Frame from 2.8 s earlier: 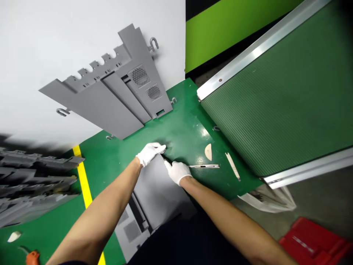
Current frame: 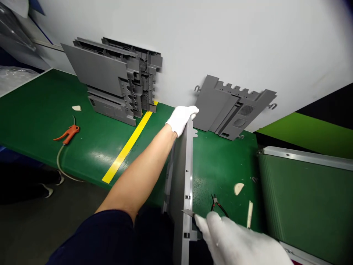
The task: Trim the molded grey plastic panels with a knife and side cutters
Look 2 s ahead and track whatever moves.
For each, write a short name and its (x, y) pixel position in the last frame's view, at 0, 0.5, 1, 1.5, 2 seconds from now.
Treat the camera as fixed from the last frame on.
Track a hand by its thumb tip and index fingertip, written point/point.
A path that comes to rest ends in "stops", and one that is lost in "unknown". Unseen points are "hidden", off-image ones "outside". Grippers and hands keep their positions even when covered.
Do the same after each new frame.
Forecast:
grey plastic panel: (181, 188) (181, 189) (183, 189) (184, 188) (179, 180)
slim metal knife: hidden hidden (202, 204) (212, 169) (192, 120)

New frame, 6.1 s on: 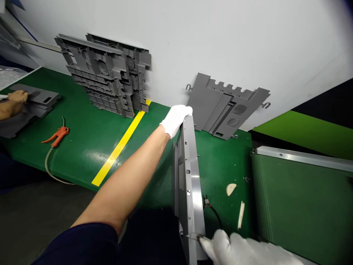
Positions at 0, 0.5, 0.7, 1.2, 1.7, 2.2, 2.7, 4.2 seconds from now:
grey plastic panel: (188, 188) (188, 184) (187, 188) (186, 185) (189, 186) (188, 185) (188, 185) (167, 154)
slim metal knife: hidden hidden (204, 198) (188, 119) (190, 121) (203, 120) (195, 120) hidden
left hand: (191, 112)/(186, 117) (192, 112)/(187, 117) (193, 110)/(190, 115) (187, 103)/(181, 111) (189, 104)/(184, 113) (194, 105)/(190, 113) (187, 103)/(187, 113) (157, 173)/(162, 167)

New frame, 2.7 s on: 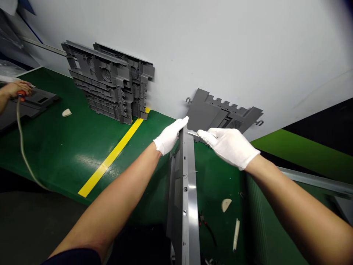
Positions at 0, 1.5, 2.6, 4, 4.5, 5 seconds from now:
grey plastic panel: (184, 200) (166, 167) hidden (115, 110) stops
grey plastic panel: (222, 118) (222, 118) (222, 118) (185, 191) (223, 214) (209, 205)
side cutters: (206, 227) hidden hidden (200, 221) (193, 220) (197, 214)
slim metal knife: (194, 133) hidden hidden (232, 217) stops
left hand: (189, 118)/(188, 128) (155, 190)/(161, 184) unknown

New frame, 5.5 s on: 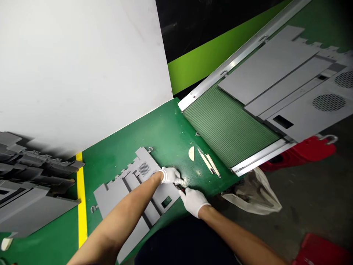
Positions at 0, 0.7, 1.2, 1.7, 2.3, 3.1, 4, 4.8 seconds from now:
grey plastic panel: (134, 200) (132, 198) (140, 181) (136, 197) (136, 192) (136, 192) (135, 189) (133, 178)
side cutters: (180, 188) (179, 190) (205, 197) (159, 162) (152, 156) (151, 156) (153, 156) (176, 162)
left hand: (183, 182)/(179, 181) (183, 175)/(178, 175) (227, 181)/(223, 176) (140, 148)/(140, 147) (138, 150)/(139, 149) (154, 152)/(150, 155) (155, 146)/(153, 152) (163, 153)/(158, 158)
right hand: (181, 191)/(187, 196) (181, 192)/(187, 196) (203, 193)/(201, 202) (160, 163)/(165, 170) (151, 157)/(156, 164) (151, 157)/(157, 163) (152, 157)/(158, 163) (181, 166)/(179, 176)

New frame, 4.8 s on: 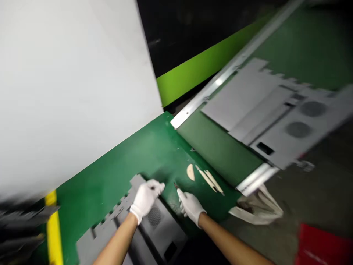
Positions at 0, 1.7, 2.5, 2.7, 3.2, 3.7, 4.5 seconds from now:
grey plastic panel: (130, 232) (145, 239) (151, 244) (153, 247) (151, 241) (152, 231) (150, 235)
side cutters: (178, 188) (200, 219) (196, 213) (195, 211) (194, 211) (207, 218) (164, 186)
left hand: (163, 185)/(158, 192) (103, 242)/(97, 252) unknown
right hand: (184, 193)/(184, 205) (205, 224)/(211, 235) unknown

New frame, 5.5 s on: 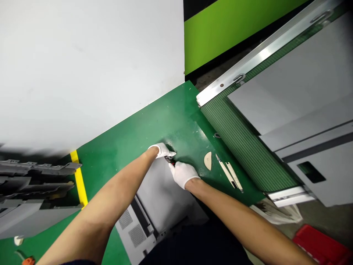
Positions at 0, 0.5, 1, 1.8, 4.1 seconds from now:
grey plastic panel: (157, 208) (157, 209) (157, 212) (154, 210) outside
side cutters: (171, 161) (172, 162) (169, 162) (170, 162) outside
slim metal knife: (225, 171) (225, 171) (225, 171) (225, 171) outside
left hand: (175, 155)/(169, 156) (174, 158)/(171, 159) (175, 160)/(170, 157) (174, 158)/(170, 158) (8, 243)/(20, 253)
right hand: (170, 165)/(177, 170) (170, 165)/(176, 170) (169, 166)/(176, 170) (169, 166)/(176, 171) outside

